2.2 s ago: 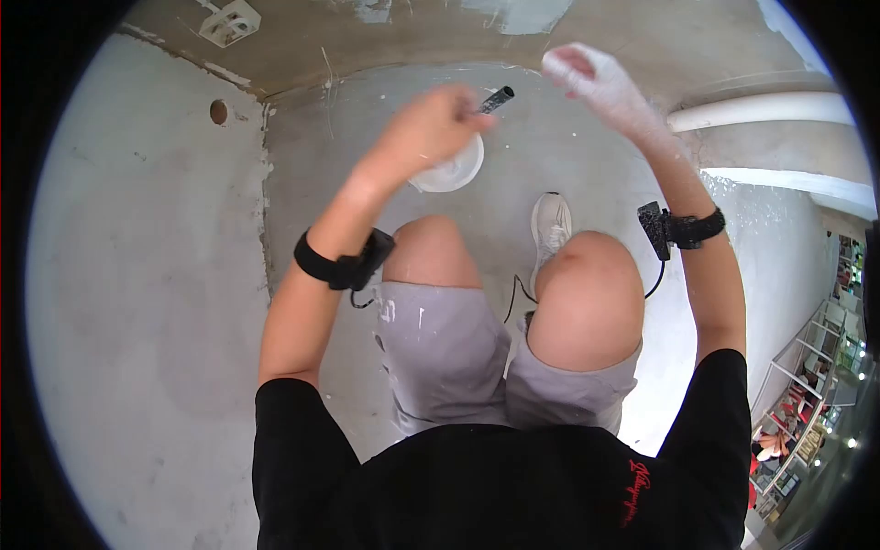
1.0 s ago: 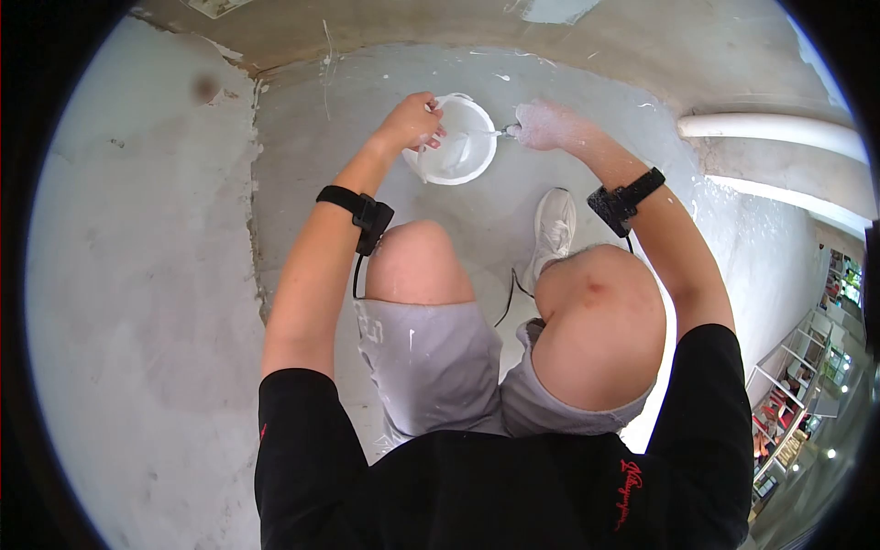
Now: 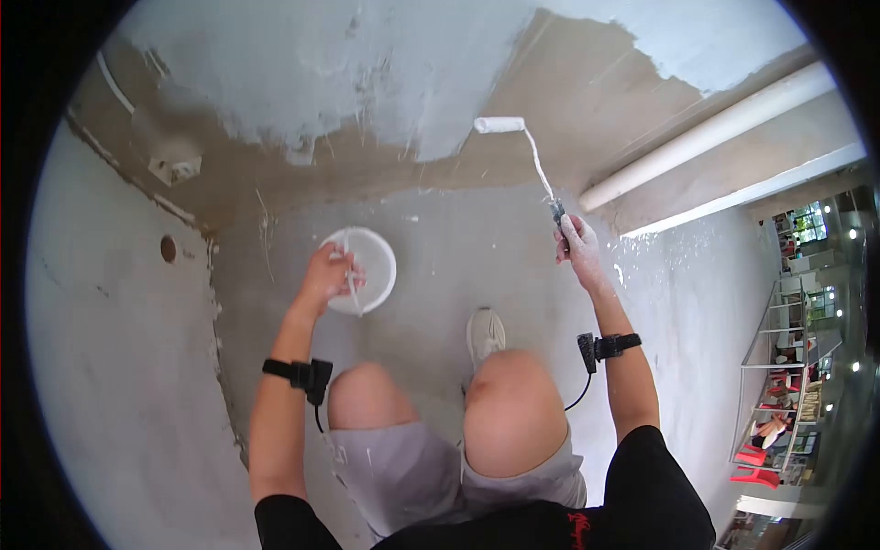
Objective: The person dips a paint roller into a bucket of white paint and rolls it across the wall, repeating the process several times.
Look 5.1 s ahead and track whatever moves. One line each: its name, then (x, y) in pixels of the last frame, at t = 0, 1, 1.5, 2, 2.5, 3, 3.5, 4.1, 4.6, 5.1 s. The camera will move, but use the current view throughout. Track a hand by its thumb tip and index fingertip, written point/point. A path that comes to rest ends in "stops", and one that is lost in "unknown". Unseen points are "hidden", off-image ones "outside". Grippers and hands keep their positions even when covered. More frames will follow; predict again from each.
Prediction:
white plastic paint bucket: (357, 271) (290, 342) (275, 359) (273, 368) (274, 378) (275, 374) (276, 373) (274, 374) (275, 368) (278, 367)
small paint roller: (536, 162) (568, 102) (548, 119) (550, 120) (567, 109) (544, 133) (575, 73) (502, 159) (531, 123) (509, 165)
left hand: (350, 255)/(350, 255) (277, 342)/(275, 340) (250, 363)/(253, 363) (253, 374)/(255, 372) (252, 381)/(255, 379) (253, 382)/(256, 379) (256, 381)/(257, 377) (254, 382)/(257, 380) (255, 376)/(260, 374) (250, 370)/(259, 373)
right hand: (562, 220)/(556, 227) (571, 155)/(556, 167) (556, 166)/(540, 181) (556, 164)/(542, 179) (574, 154)/(559, 168) (550, 177)/(537, 194) (573, 129)/(553, 145) (508, 199)/(499, 216) (536, 170)/(523, 187) (517, 201)/(509, 219)

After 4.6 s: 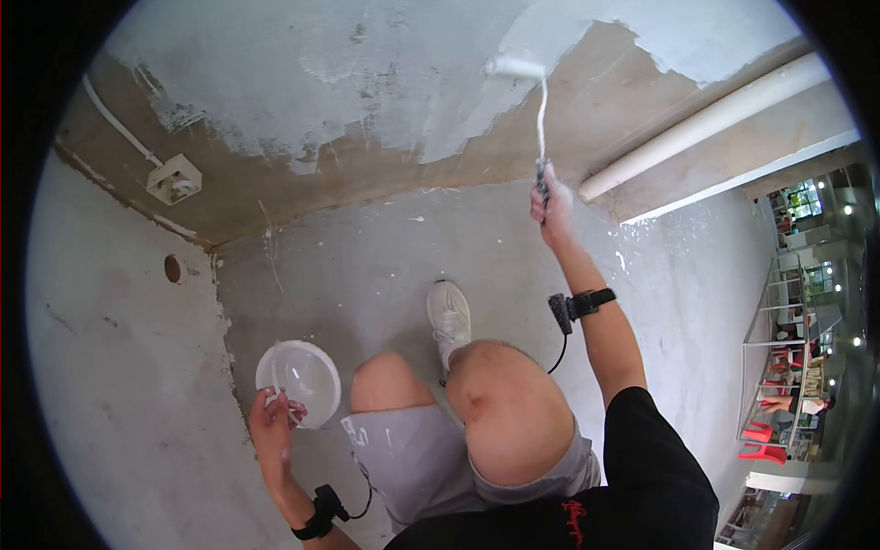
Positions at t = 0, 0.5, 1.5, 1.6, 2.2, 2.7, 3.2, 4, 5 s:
small paint roller: (540, 121) (517, 162) (534, 132) (500, 173) (537, 143) (648, 65) (564, 138) (534, 110) (515, 123)
right hand: (547, 168)/(535, 185) (527, 198)/(520, 216) (545, 173)/(536, 195) (512, 202)/(508, 222) (553, 182)/(545, 201) (657, 113)/(638, 130) (577, 178)/(566, 196) (543, 157)/(530, 179) (526, 164)/(513, 186)

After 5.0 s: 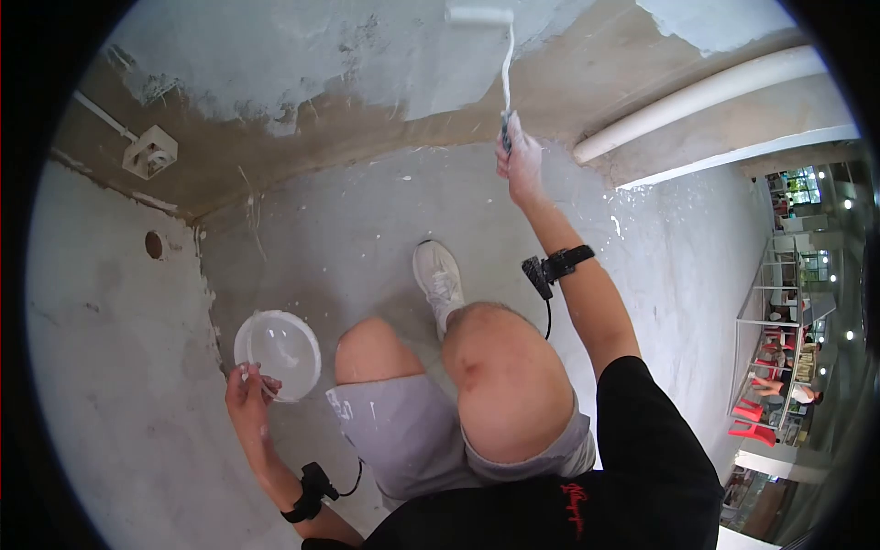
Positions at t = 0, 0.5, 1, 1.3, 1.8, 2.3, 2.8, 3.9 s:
white plastic paint bucket: (278, 355) (268, 352) (281, 342) (275, 342) (281, 334) (271, 345) (283, 340) (285, 339)
small paint roller: (506, 73) (544, 125) (535, 116) (527, 125) (548, 102) (508, 145) (645, 62) (531, 143)
left hand: (251, 366)/(258, 367) (244, 362)/(250, 360) (248, 355)/(257, 354) (246, 353)/(254, 353) (249, 348)/(256, 349) (245, 357)/(253, 358) (247, 350)/(255, 350) (250, 348)/(256, 350)
right hand: (518, 115)/(504, 138) (548, 162)/(540, 182) (543, 152)/(535, 172) (538, 160)/(533, 180) (559, 142)/(549, 162) (520, 172)/(518, 192) (647, 110)/(632, 129) (545, 170)/(541, 191)

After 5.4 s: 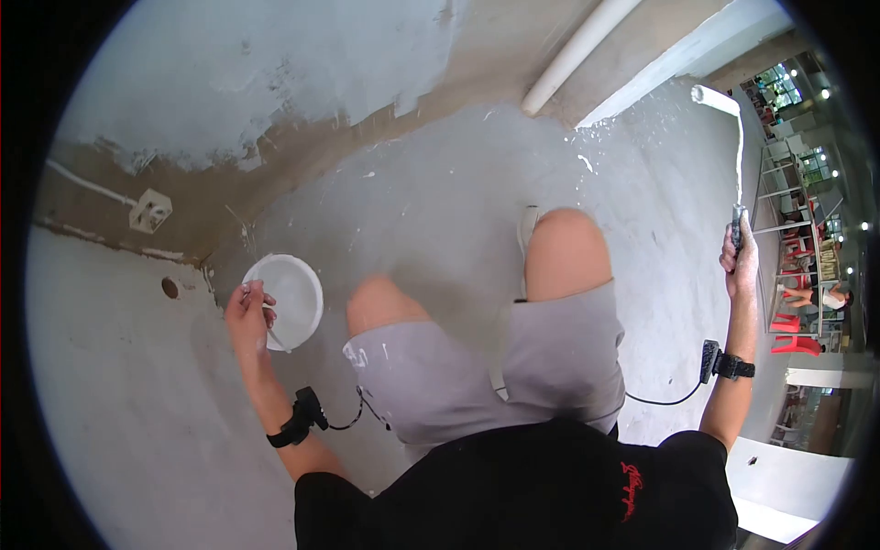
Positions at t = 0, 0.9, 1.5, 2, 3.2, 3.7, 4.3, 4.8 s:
white plastic paint bucket: (285, 301) (355, 169) (422, 157) (427, 184) (432, 186) (433, 186) (435, 187) (424, 181)
small paint roller: (740, 159) (602, 91) (461, 145) (439, 183) (441, 185) (441, 185) (444, 176) (464, 166)
left hand: (257, 282)/(264, 286) (334, 158)/(332, 168) (413, 141)/(412, 148) (420, 170)/(419, 176) (423, 173)/(421, 180) (423, 173)/(420, 180) (423, 172)/(421, 179) (418, 166)/(416, 171)
right hand: (743, 213)/(727, 231) (640, 111)/(644, 128) (493, 140)/(517, 152) (468, 184)/(473, 187) (458, 181)/(463, 182) (460, 180)/(462, 183) (456, 175)/(469, 177) (498, 163)/(513, 169)

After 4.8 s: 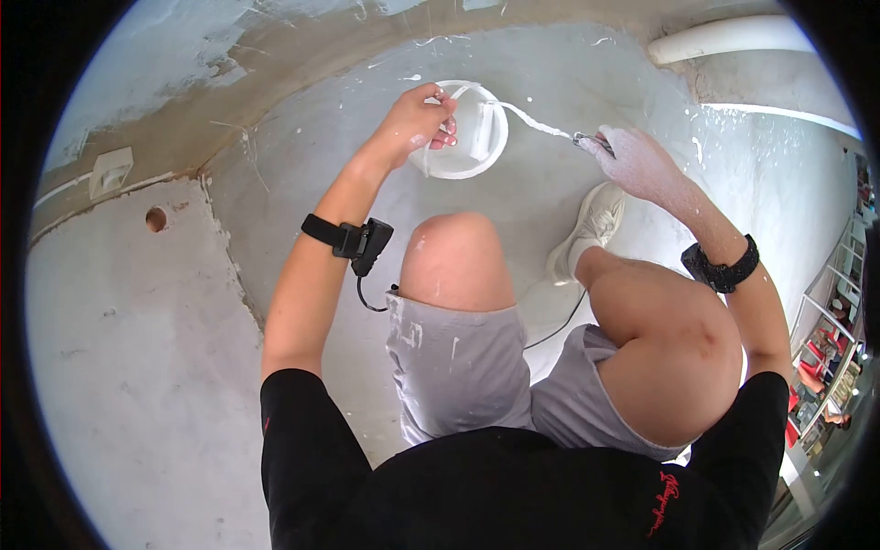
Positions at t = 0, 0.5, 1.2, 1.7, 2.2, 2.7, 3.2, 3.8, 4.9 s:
white plastic paint bucket: (461, 131) (416, 126) (367, 155) (364, 157) (365, 162) stops
small paint roller: (532, 122) (566, 94) hidden outside hidden hidden hidden outside hidden
left hand: (457, 105)/(453, 111) (405, 101)/(406, 108) (350, 135)/(353, 140) (356, 135)/(358, 141) (355, 141)/(358, 146) (358, 145)/(361, 151) (357, 146)/(359, 151) (360, 147)/(361, 152) (364, 145)/(363, 151)
right hand: (587, 142)/(606, 154) (617, 124)/(624, 150) (750, 54)/(721, 60) (704, 48)/(680, 61) unknown

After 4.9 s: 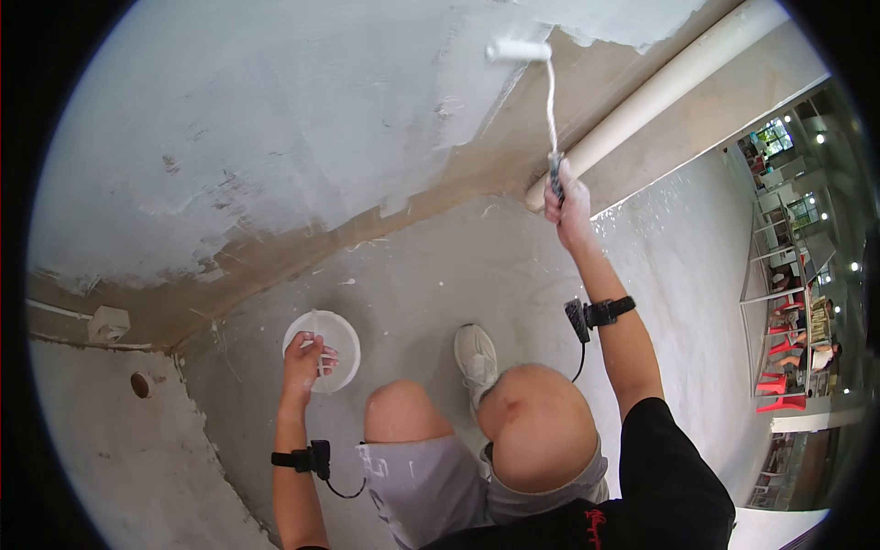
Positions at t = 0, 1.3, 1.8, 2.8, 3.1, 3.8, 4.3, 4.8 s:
small paint roller: (550, 106) (507, 134) (453, 221) (482, 145) (450, 220) (504, 182) (599, 69) (513, 168)
right hand: (565, 163)/(550, 183) (517, 189)/(506, 212) (475, 248)/(477, 270) (497, 197)/(494, 226) (467, 247)/(474, 269) (526, 215)/(530, 238) (615, 126)/(609, 158) (534, 207)/(535, 234)

